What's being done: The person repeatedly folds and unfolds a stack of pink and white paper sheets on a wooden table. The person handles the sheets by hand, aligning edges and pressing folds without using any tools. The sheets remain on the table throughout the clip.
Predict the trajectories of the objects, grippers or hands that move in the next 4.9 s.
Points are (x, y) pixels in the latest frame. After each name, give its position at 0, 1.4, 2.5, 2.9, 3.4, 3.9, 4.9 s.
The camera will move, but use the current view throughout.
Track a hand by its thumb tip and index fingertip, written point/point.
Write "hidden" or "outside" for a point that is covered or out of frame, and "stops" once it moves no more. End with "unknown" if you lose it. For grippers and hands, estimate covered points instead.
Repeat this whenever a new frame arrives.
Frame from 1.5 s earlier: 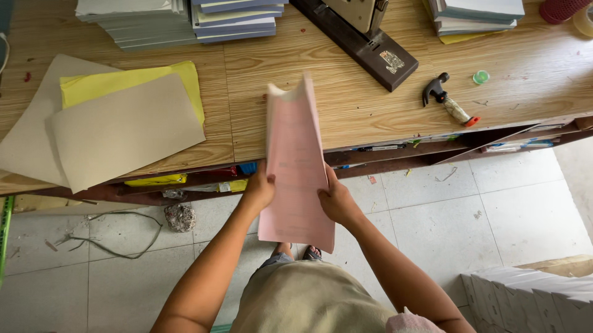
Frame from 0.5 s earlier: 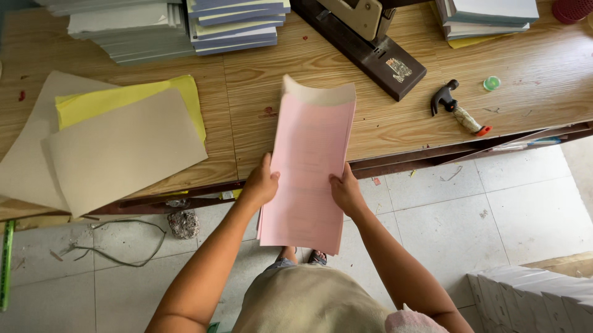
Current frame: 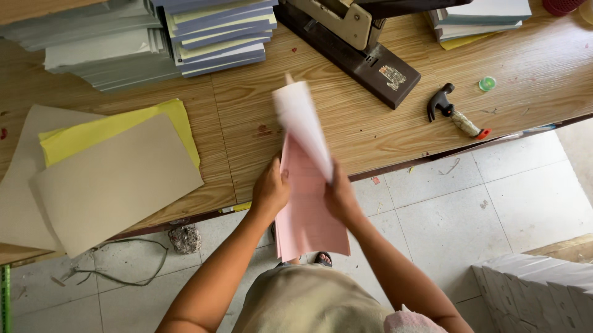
stack of pink and white paper sheets: (307, 176) (314, 110) (317, 92) (318, 91) (317, 84) (318, 85) (307, 94)
left hand: (285, 171)/(282, 155) (273, 113)/(263, 101) (260, 96)/(250, 82) (263, 97)/(253, 82) (270, 94)/(251, 77) (286, 104)/(272, 88) (290, 89)/(276, 91)
right hand: (329, 179)/(333, 154) (356, 102)/(352, 89) (363, 68)/(351, 72) (363, 63)/(354, 67) (368, 69)/(360, 61) (346, 76)/(356, 33) (292, 71)/(280, 57)

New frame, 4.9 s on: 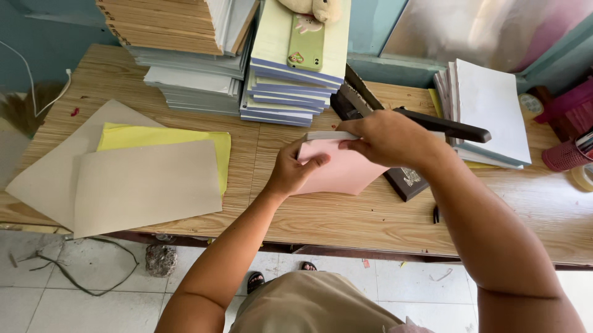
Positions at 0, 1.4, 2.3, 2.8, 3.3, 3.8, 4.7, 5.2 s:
stack of pink and white paper sheets: (347, 166) (310, 161) (315, 207) (324, 217) (327, 215) (307, 208) (305, 221) (311, 218)
left hand: (336, 159)/(324, 157) (293, 178)/(293, 166) (270, 190)/(250, 177) (272, 206)/(285, 193) (277, 217)/(283, 203) (272, 216)/(259, 198) (273, 218)/(264, 201) (273, 204)/(267, 193)
right hand: (342, 147)/(335, 133) (332, 204)/(334, 207) (357, 192)/(359, 190) (359, 211)/(365, 212) (362, 218)/(370, 209) (358, 233)/(357, 210) (356, 263)/(342, 234) (358, 245)/(358, 231)

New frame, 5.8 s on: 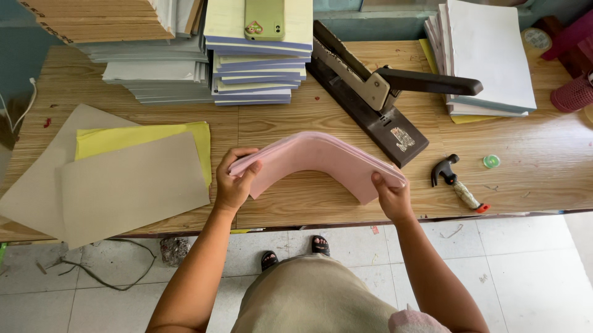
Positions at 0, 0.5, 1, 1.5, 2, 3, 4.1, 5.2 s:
stack of pink and white paper sheets: (313, 154) (319, 152) (318, 154) (317, 154) (316, 156) (308, 144) (310, 145) (320, 210)
left hand: (262, 161)/(256, 151) (266, 154)/(260, 144) (264, 154)/(255, 143) (263, 151)/(254, 138) (254, 158)/(258, 152) (250, 148)/(242, 139) (255, 141)/(251, 134) (283, 226)/(279, 190)
right hand: (371, 172)/(373, 169) (379, 159)/(383, 151) (376, 157)/(383, 148) (377, 155)/(383, 146) (379, 150)/(386, 144) (372, 148)/(373, 150) (366, 137)/(373, 138) (335, 231)/(334, 231)

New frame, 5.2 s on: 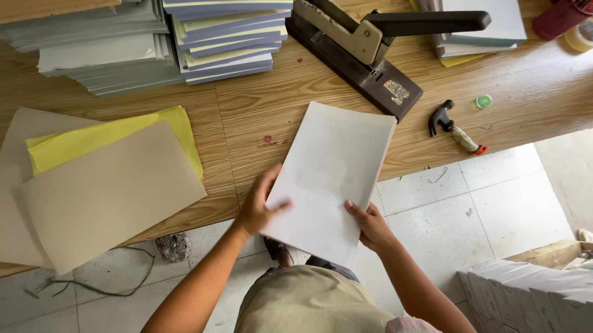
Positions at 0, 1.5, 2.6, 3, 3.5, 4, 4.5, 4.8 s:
stack of pink and white paper sheets: (327, 180) (352, 122) (366, 134) (373, 128) (356, 133) (358, 119) (326, 110) (315, 121)
left hand: (293, 205)/(280, 167) (307, 142)/(306, 123) (322, 147)/(299, 101) (326, 143)/(325, 133) (331, 140)/(327, 124) (279, 160)/(275, 155) (259, 133)/(246, 125) (254, 137)/(243, 133)
right hand: (345, 199)/(343, 198) (383, 141)/(380, 128) (412, 128)/(419, 90) (423, 115)/(481, 50) (345, 142)/(333, 76) (435, 73)/(423, 65) (385, 110)/(382, 105) (377, 113)/(375, 106)

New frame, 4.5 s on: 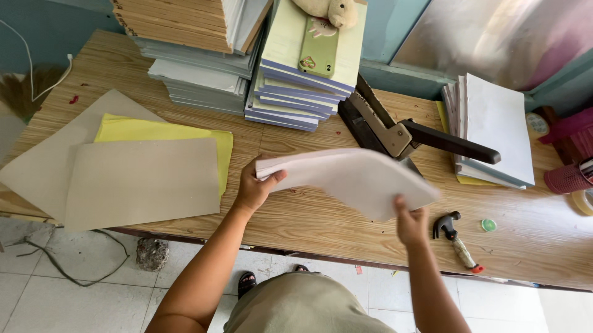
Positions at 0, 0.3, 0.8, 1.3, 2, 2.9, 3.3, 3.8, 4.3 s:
stack of pink and white paper sheets: (350, 176) (338, 181) (334, 190) (334, 193) (335, 182) (329, 182) (316, 197) (308, 206) (310, 221)
left hand: (290, 173)/(282, 163) (283, 175)/(276, 169) (284, 189)/(273, 176) (279, 186)/(271, 174) (276, 185)/(277, 181) (279, 190)/(271, 184) (274, 201)/(258, 189) (273, 209)/(262, 200) (268, 212)/(264, 202)
right hand: (399, 195)/(397, 190) (392, 195)/(391, 188) (383, 200)/(386, 190) (381, 202)/(385, 192) (373, 206)/(375, 198) (366, 203)/(367, 197) (358, 213)/(362, 215) (363, 227)/(355, 208) (361, 245)/(356, 224)

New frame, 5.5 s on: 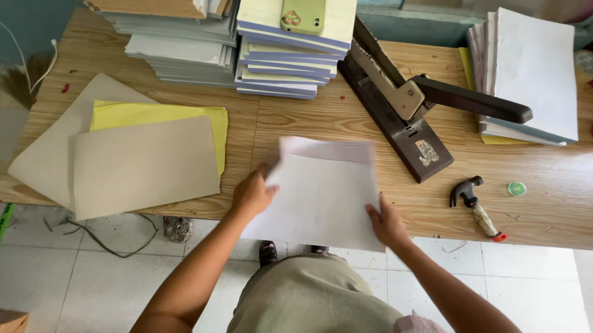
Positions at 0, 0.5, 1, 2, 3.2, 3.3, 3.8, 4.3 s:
stack of pink and white paper sheets: (320, 194) (329, 189) (328, 192) (342, 151) (332, 174) (329, 168) (334, 158) (332, 169)
left hand: (280, 187)/(265, 175) (282, 202)/(286, 173) (279, 203)/(281, 179) (271, 166)/(264, 150) (274, 161)/(265, 152) (277, 164)/(270, 156) (278, 162)/(271, 156) (274, 165)/(265, 153)
right hand: (363, 205)/(376, 193) (369, 206)/(382, 192) (372, 205)/(387, 192) (391, 183)/(399, 178) (393, 176)/(399, 168) (387, 177)/(390, 174) (381, 172)/(385, 166) (380, 176)/(384, 168)

